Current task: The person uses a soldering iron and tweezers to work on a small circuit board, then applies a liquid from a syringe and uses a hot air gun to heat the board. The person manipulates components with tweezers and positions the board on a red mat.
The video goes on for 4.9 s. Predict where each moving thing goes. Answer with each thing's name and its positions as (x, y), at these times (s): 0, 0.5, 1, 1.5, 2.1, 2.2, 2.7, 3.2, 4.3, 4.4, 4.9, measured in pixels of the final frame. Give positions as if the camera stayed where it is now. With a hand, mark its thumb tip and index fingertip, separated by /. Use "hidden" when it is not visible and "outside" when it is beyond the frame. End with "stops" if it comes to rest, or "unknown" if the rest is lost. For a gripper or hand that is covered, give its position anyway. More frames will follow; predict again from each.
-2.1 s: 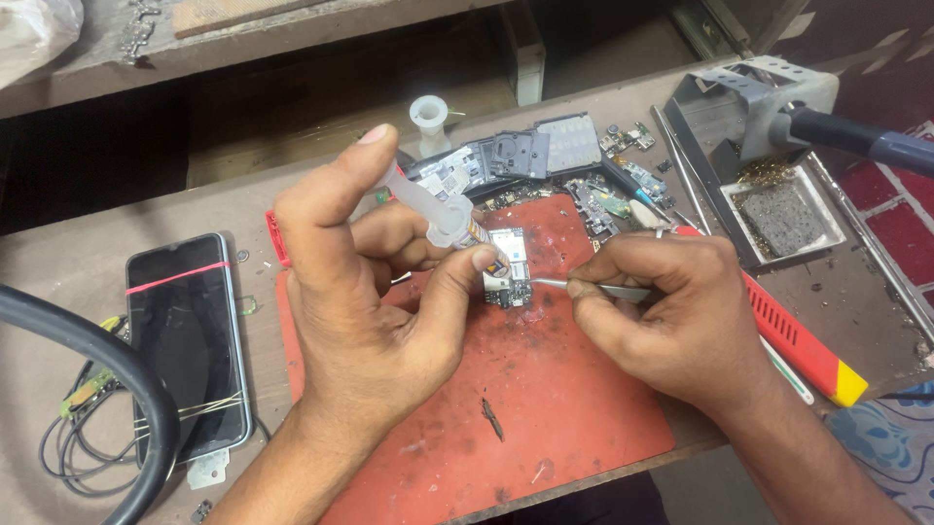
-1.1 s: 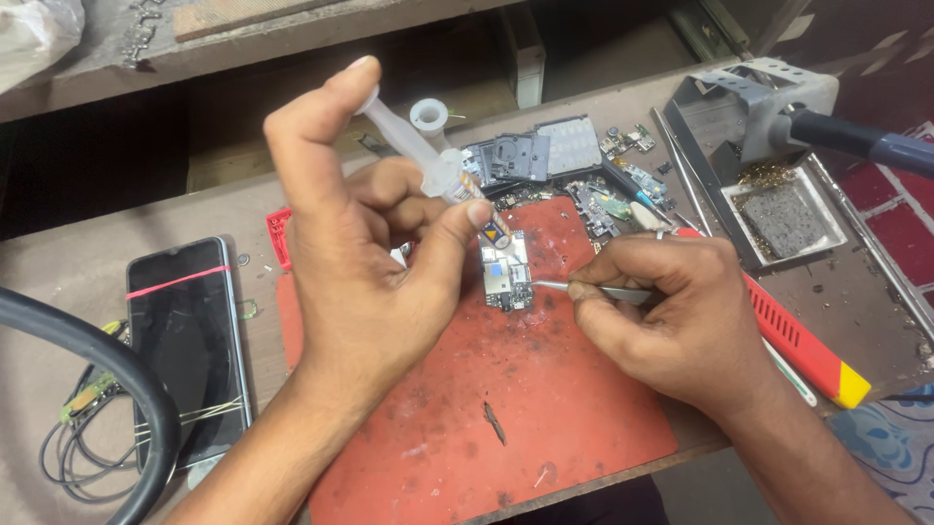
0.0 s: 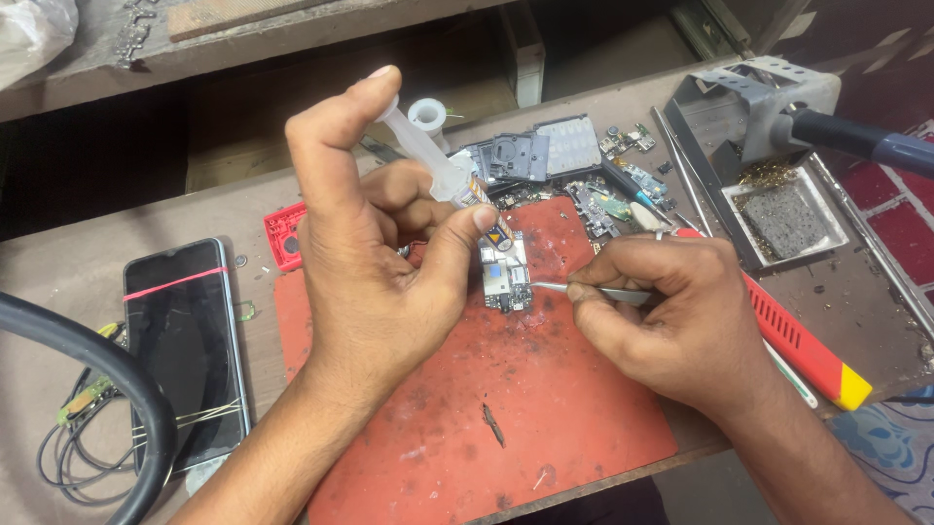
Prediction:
plastic flux syringe with blue label: (455, 181) (447, 184) (447, 184) (442, 183) (386, 176) (402, 183) (396, 177) (399, 178) (640, 135) (640, 140) hidden
curved metal tweezers: (601, 292) (600, 291) (601, 293) (601, 292) (606, 280) (606, 280) (608, 279) (614, 283) (743, 139) (740, 139) (796, 138)
left hand: (466, 210)/(379, 84) (456, 207)/(369, 73) (456, 209)/(371, 72) (448, 204)/(359, 74) (407, 199)/(294, 68) (421, 198)/(311, 67) (416, 196)/(307, 71) (422, 198)/(304, 71) (640, 150)/(620, 73) (638, 152)/(623, 74) (685, 138)/(656, 125)
right hand: (590, 296)/(582, 293) (591, 296)/(583, 292) (590, 296)/(586, 294) (590, 297)/(586, 296) (590, 277)/(589, 279) (592, 278)/(591, 278) (596, 279)/(592, 274) (601, 279)/(599, 274) (732, 181)/(786, 130) (728, 186)/(786, 131) (774, 177)/(880, 126)

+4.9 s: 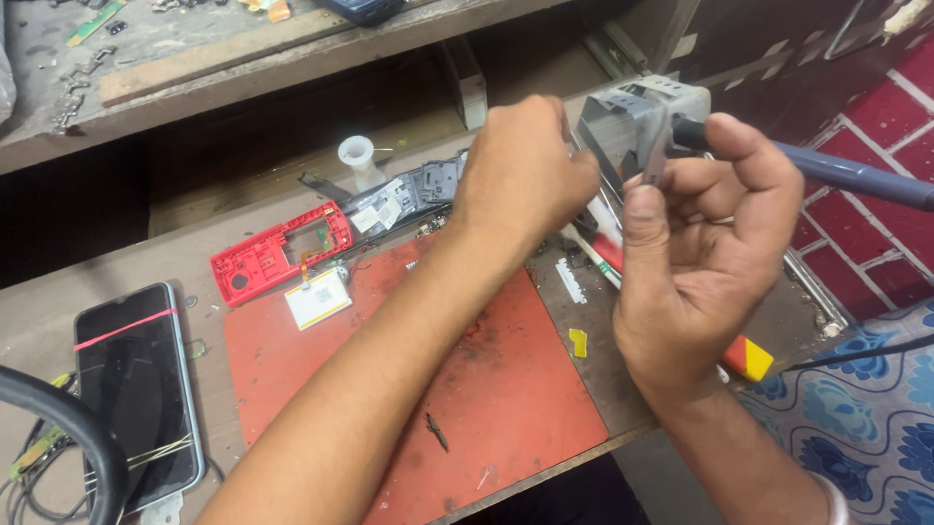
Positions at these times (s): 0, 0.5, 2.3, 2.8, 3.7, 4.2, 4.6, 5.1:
curved metal tweezers: (655, 150) (558, 197) hidden hidden hidden hidden (401, 154) (472, 147)
black hot air gun: hidden hidden hidden hidden hidden hidden (277, 215) (419, 228)
left hand: (583, 154)/(561, 144) (505, 207)/(521, 182) unknown
right hand: (642, 186)/(721, 135) (554, 238)/(578, 184) (26, 183)/(75, 219) unknown

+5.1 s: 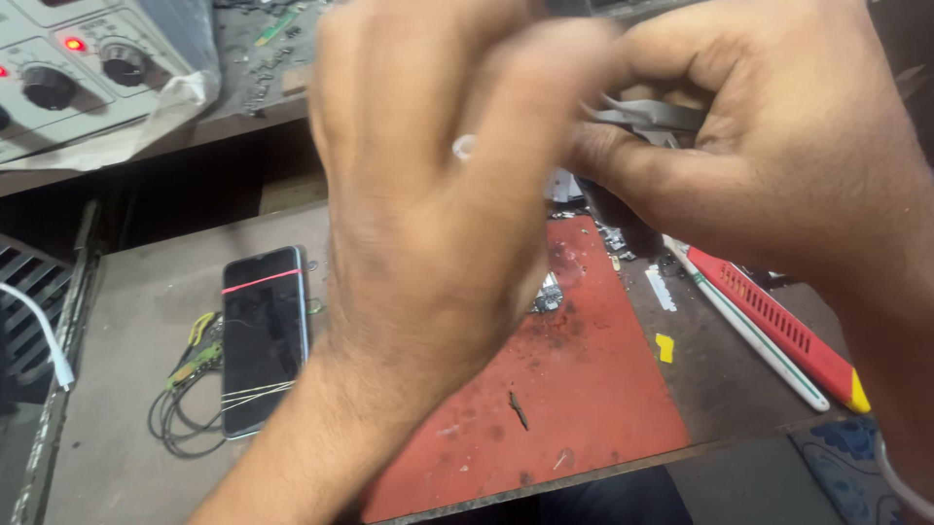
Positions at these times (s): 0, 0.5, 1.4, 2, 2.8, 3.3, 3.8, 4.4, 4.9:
curved metal tweezers: (649, 115) (601, 100) (612, 249) (606, 257) (565, 237) (611, 253) (610, 267) (610, 269) (615, 279)
small phone circuit board: (547, 292) (547, 292) (547, 292) (547, 292) (532, 271) (540, 271) stops
black hot air gun: (601, 182) (527, 53) (427, 137) (427, 152) (403, 153) (436, 163) (453, 178) stops
left hand: (512, 194)/(490, 56) (555, 180)/(467, 11) (480, 187)/(389, 68) (481, 205)/(390, 86) (458, 191)/(365, 76) (490, 204)/(390, 83) (492, 206)/(397, 91) (488, 206)/(396, 95) (492, 213)/(397, 104)
right hand: (570, 142)/(586, 111) (531, 118)/(551, 111) (613, 258)/(619, 235) (611, 270)/(605, 243) (573, 245)/(549, 226) (623, 258)/(621, 240) (623, 269)/(619, 248) (623, 273)/(620, 251) (630, 284)/(624, 262)

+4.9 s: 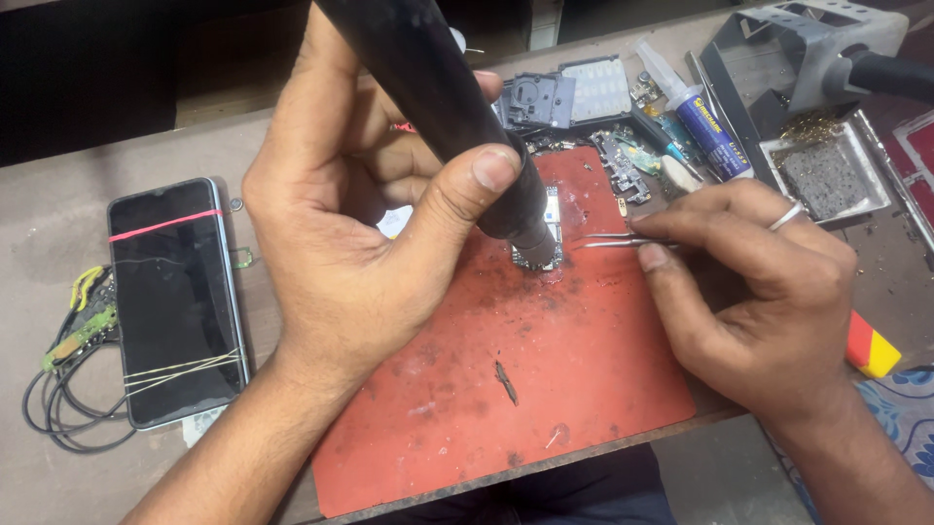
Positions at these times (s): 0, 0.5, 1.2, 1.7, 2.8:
black hot air gun: (438, 102) (445, 96) (446, 96) (448, 107) (461, 106)
left hand: (499, 152)/outside (517, 161)/outside (513, 153)/outside (503, 143)/outside (516, 148)/outside

